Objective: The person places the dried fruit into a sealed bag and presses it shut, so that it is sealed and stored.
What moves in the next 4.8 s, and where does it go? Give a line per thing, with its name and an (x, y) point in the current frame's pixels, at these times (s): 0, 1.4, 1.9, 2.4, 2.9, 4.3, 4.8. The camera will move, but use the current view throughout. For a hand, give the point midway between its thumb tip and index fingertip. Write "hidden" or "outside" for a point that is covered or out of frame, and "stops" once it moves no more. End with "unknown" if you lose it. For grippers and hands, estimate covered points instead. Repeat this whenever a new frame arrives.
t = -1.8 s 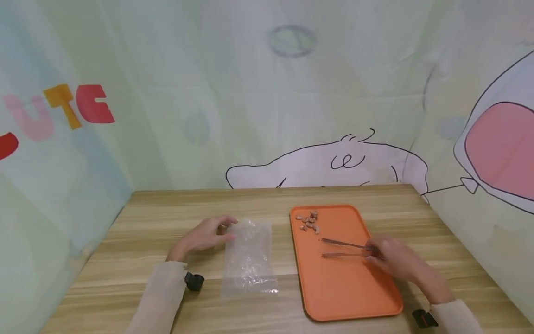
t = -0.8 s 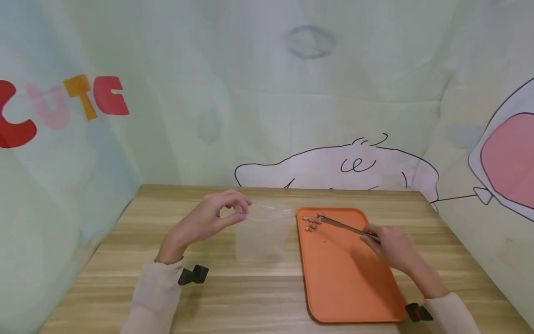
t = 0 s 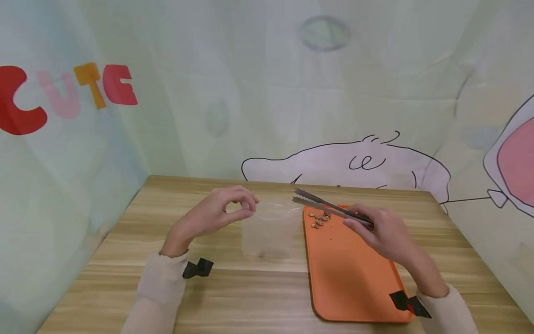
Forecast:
metal tongs: (334, 209) (321, 209) (346, 208) (348, 226) (334, 203) (349, 211) (319, 207)
dried fruit piece: (315, 225) (276, 204) hidden hidden hidden hidden hidden
dried fruit piece: hidden (319, 221) (319, 221) (319, 222) (292, 195) hidden hidden
dried fruit piece: hidden hidden hidden (326, 211) (326, 211) (320, 203) (271, 212)
right hand: (334, 222) (326, 218) (344, 218) (346, 232) (337, 213) (347, 217) (323, 214)

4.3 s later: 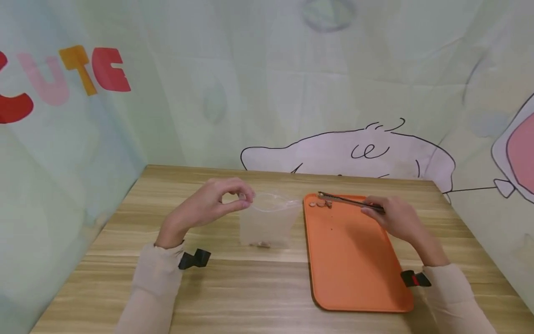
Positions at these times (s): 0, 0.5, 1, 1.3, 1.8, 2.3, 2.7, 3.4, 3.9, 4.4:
metal tongs: (351, 202) (321, 199) (349, 198) (348, 207) (345, 195) (319, 193) (339, 193) (340, 200) (336, 207) (340, 189)
dried fruit piece: (321, 194) (271, 204) hidden hidden hidden hidden hidden hidden hidden hidden
dried fruit piece: (320, 205) (320, 205) (320, 205) (321, 205) (313, 186) hidden hidden hidden hidden hidden
dried fruit piece: (312, 204) (312, 204) (312, 204) (312, 204) (312, 204) (312, 204) (312, 204) (312, 204) (310, 203) (308, 179)
right hand: (349, 209) (324, 206) (346, 206) (347, 213) (344, 204) (322, 200) (336, 201) (338, 206) (333, 213) (337, 199)

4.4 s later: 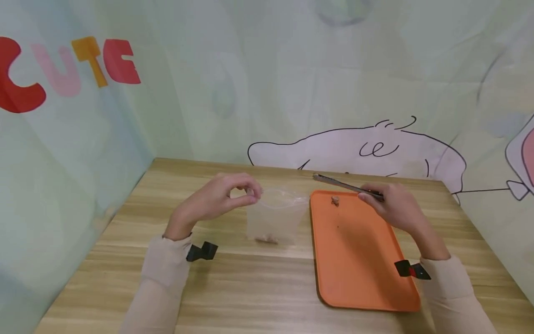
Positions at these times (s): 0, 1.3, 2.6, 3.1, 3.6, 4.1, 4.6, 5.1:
metal tongs: (348, 186) (361, 206) (351, 189) (362, 204) (351, 188) (329, 192) (365, 214) (374, 237)
dried fruit piece: (337, 203) (337, 203) (337, 203) (335, 199) (316, 178) hidden hidden hidden
right hand: (345, 197) (360, 214) (350, 197) (359, 209) (349, 195) (331, 198) (361, 220) (369, 242)

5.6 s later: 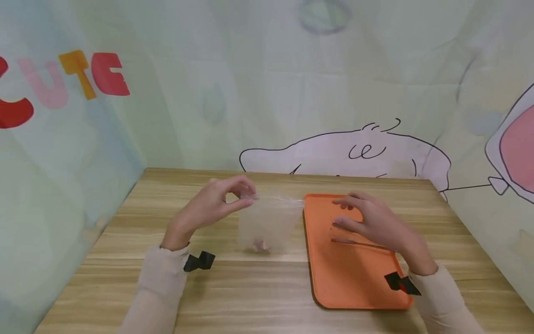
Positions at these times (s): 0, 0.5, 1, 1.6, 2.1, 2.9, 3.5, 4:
clear plastic zip bag: (269, 224) (266, 218) (260, 241) (272, 237) (269, 232) (273, 236) (272, 243) (279, 233)
left hand: (245, 199) (245, 192) (260, 211) (260, 212) (250, 211) (259, 217) (263, 219) (249, 210)
right hand: (323, 213) (281, 204) (268, 214) (269, 214) (275, 212) (275, 216) (268, 220) (284, 212)

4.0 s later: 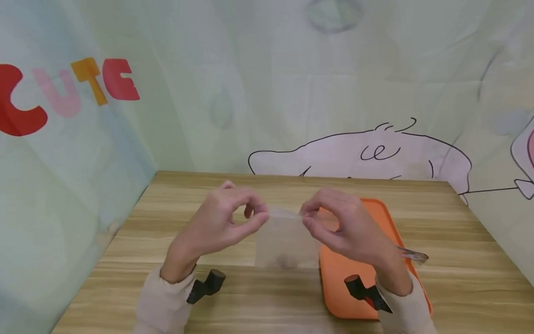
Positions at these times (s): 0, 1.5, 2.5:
clear plastic zip bag: (286, 240) (281, 249) (288, 264)
left hand: (255, 216) (266, 220) (272, 239)
right hand: (292, 218) (283, 227) (289, 239)

